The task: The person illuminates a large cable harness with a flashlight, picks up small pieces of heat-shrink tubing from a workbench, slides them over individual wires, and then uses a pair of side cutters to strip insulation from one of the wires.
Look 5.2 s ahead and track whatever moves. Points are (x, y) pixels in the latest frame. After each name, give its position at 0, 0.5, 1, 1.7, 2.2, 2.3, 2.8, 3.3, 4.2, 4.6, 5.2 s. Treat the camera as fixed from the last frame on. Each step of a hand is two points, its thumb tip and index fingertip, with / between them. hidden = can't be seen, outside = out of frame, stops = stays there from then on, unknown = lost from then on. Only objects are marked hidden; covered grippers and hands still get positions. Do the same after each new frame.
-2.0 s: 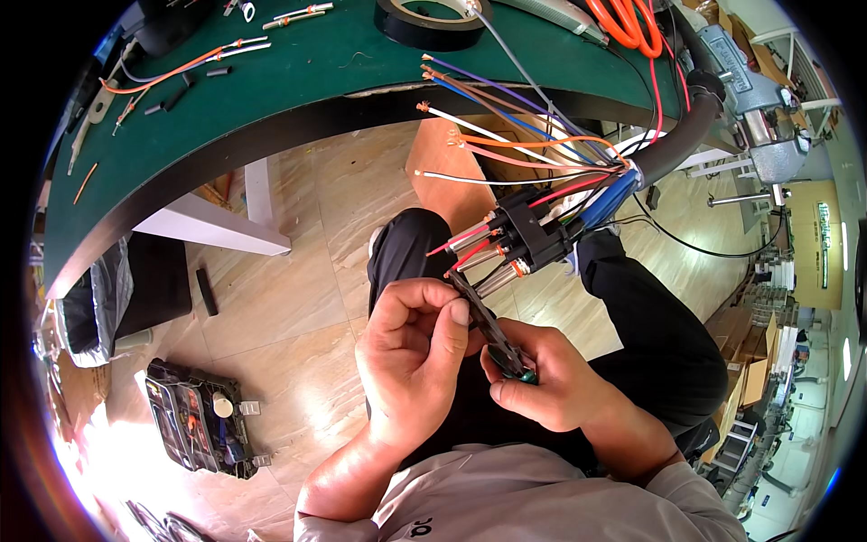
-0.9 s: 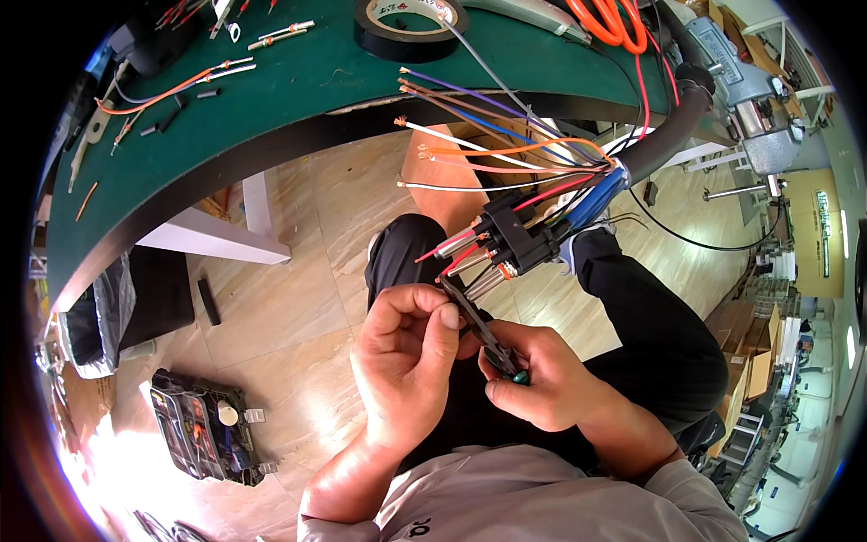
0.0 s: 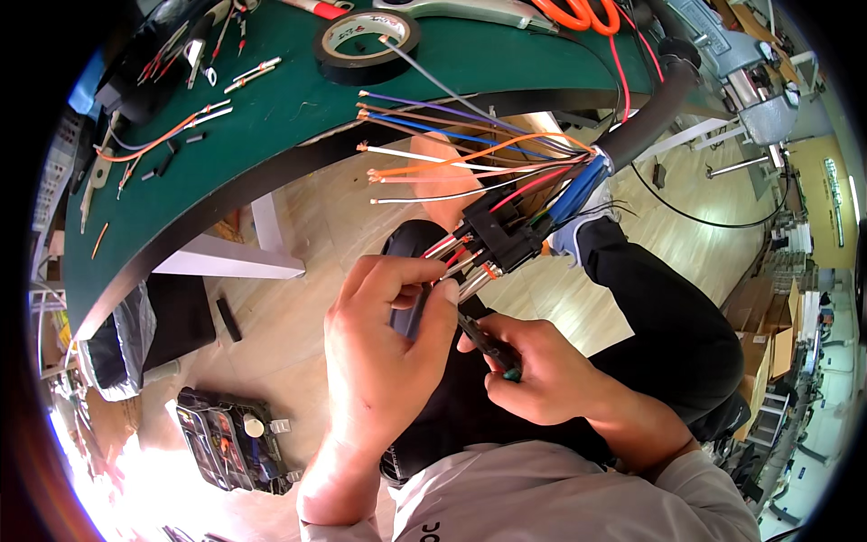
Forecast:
green-handled wire stripper pliers: (490, 347) (474, 349) (455, 353) (446, 350) (442, 348) (441, 347) (438, 346) (442, 342) (484, 337) stops
left hand: (445, 292)/(438, 279) (448, 279)/(449, 277) (444, 274)/(446, 277) (442, 271)/(439, 269) (440, 268)/(438, 268) (442, 269)/(439, 267) (440, 269)/(439, 266) (434, 270)/(436, 263) (434, 307)/(421, 307) (439, 311)/(425, 307) (438, 309)/(427, 300)
right hand: (493, 379)/(477, 348) (476, 383)/(473, 345) (469, 384)/(471, 350) (466, 391)/(467, 355) (465, 390)/(466, 354) (465, 388)/(466, 351) (464, 388)/(464, 351) (464, 386)/(458, 355) (502, 395)/(468, 368) stops

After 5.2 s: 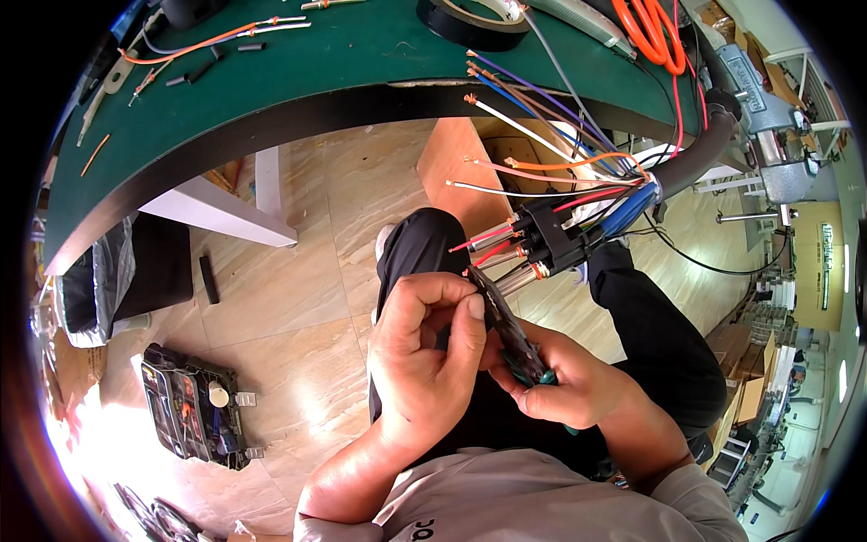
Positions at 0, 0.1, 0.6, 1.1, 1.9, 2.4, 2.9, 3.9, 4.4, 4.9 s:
green-handled wire stripper pliers: (515, 339) (516, 339) (515, 338) (514, 338) (510, 343) (502, 348) (485, 349) (430, 392) (530, 361) (533, 348)
left hand: (473, 303)/(463, 292) (473, 303)/(463, 292) (478, 302)/(466, 293) (477, 301)/(466, 294) (499, 250)/(493, 242) (512, 258)/(496, 247) (509, 261)/(493, 253) (537, 253)/(514, 246) (492, 240)/(485, 253) (485, 312)/(475, 299)
right hand: (524, 401)/(489, 366) (525, 402)/(489, 366) (522, 401)/(491, 366) (517, 397)/(491, 364) (515, 391)/(492, 363) (506, 390)/(490, 357) (499, 396)/(484, 355) (470, 431)/(461, 394) (544, 411)/(519, 375) (540, 398)/(514, 360)

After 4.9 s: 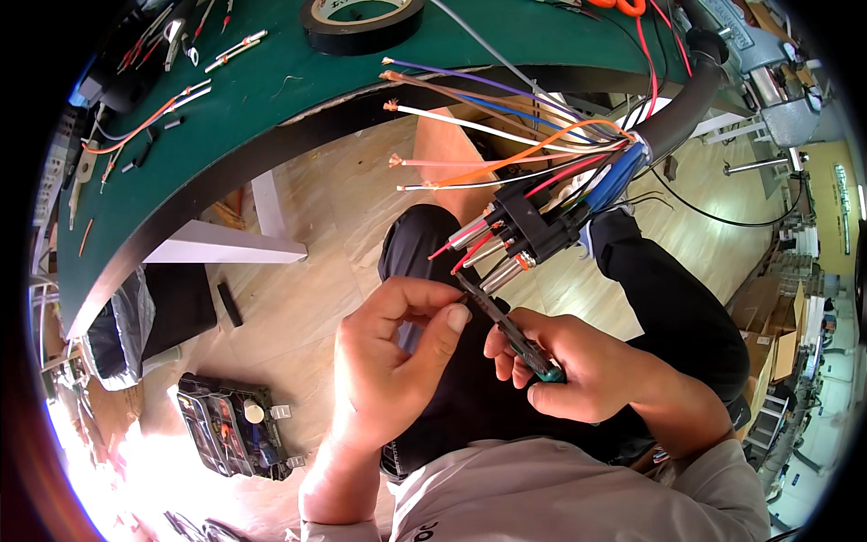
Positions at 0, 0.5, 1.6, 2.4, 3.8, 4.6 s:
green-handled wire stripper pliers: (519, 341) (518, 333) (521, 333) (515, 330) (500, 331) (495, 329)

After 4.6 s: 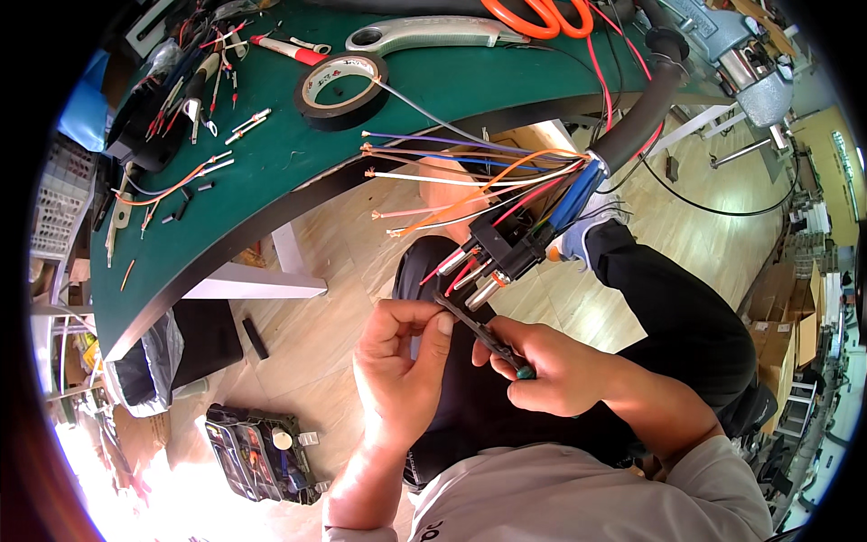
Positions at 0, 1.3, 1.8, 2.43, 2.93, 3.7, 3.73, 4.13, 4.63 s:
green-handled wire stripper pliers: (490, 341) (508, 342) (508, 342) (507, 341) (510, 346) (493, 346) (493, 346) (442, 401) (496, 381)
left hand: (446, 322)/(434, 317) (455, 321)/(446, 318) (455, 318)/(445, 318) (456, 321)/(447, 318) (467, 287)/(461, 285) (478, 284)/(464, 293) (478, 284)/(464, 293) (478, 279)/(469, 292) (433, 306)/(451, 319)
right hand: (516, 390)/(487, 363) (524, 395)/(492, 369) (523, 393)/(495, 369) (524, 390)/(501, 368) (521, 386)/(501, 361) (516, 394)/(497, 364) (516, 394)/(498, 364) (483, 436)/(478, 402) (533, 423)/(505, 397)

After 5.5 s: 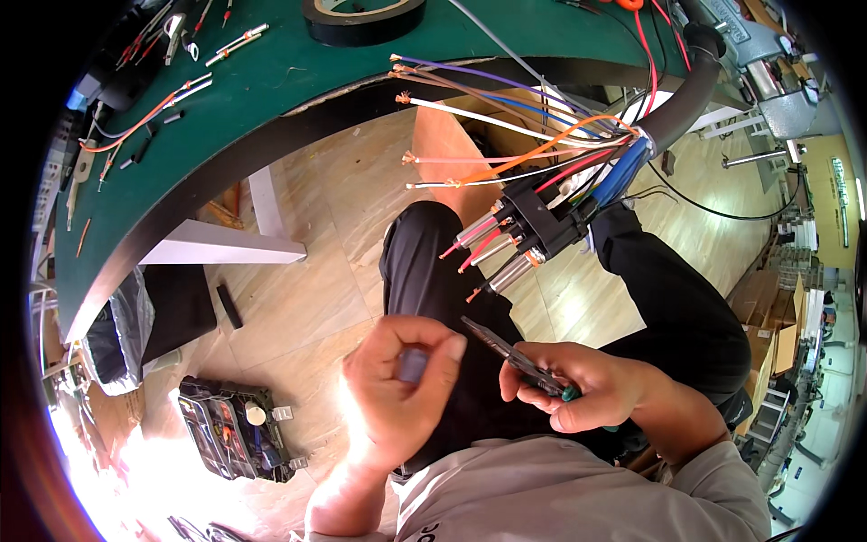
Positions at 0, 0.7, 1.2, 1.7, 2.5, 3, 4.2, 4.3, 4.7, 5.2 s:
green-handled wire stripper pliers: (530, 367) (541, 340) (532, 324) (524, 314) (522, 314) (522, 315) (513, 314) (513, 315) (512, 319) (501, 320)
left hand: (451, 343)/(433, 330) (446, 280)/(434, 272) (449, 287)/(438, 272) (448, 289)/(438, 272) (449, 289)/(441, 271) (448, 288)/(441, 270) (412, 225)/(443, 230) (425, 213)/(453, 230) (469, 223)/(467, 245) (476, 229)/(477, 234)
right hand: (560, 424)/(515, 401) (569, 415)/(528, 383) (553, 393)/(511, 360) (553, 384)/(509, 356) (549, 382)/(507, 352) (549, 382)/(506, 355) (537, 377)/(501, 352) (534, 377)/(502, 353) (530, 374)/(499, 352) (524, 373)/(494, 342)

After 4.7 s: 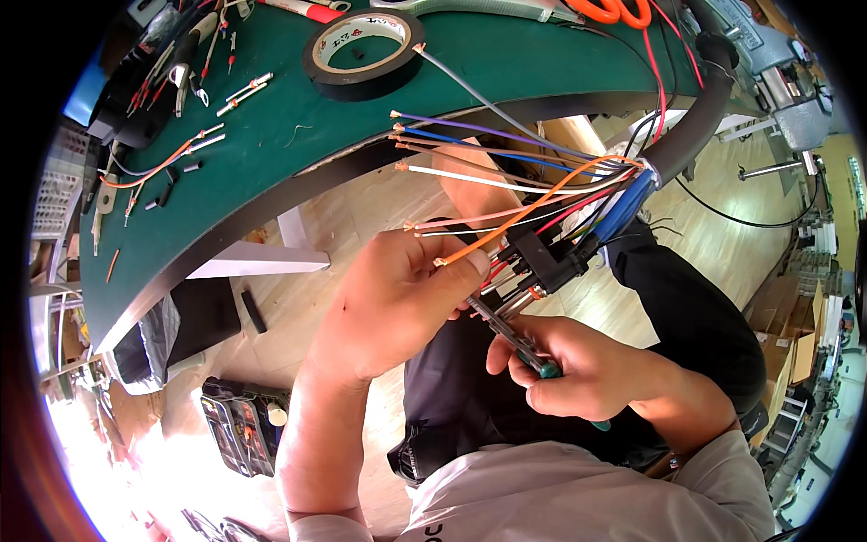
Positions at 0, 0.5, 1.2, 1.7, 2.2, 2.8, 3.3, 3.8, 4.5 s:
green-handled wire stripper pliers: (519, 344) (509, 344) (491, 343) (480, 343) (423, 412) (503, 381) (565, 359) (536, 355) (541, 349)
left hand: (477, 258)/(478, 275) (485, 263)/(487, 265) (490, 259)/(493, 238) (481, 260)/(490, 233) (489, 261)/(490, 246) (430, 246)/(444, 269) (482, 304)/(493, 299) (466, 295)/(469, 283) (492, 313)/(477, 302)
right hand: (532, 396)/(506, 374) (528, 394)/(502, 364) (512, 406)/(494, 363) (503, 406)/(490, 362) (486, 453)/(469, 409) (532, 421)/(531, 390) (559, 394)/(540, 361) (539, 386)/(503, 316) (548, 381)/(506, 322)

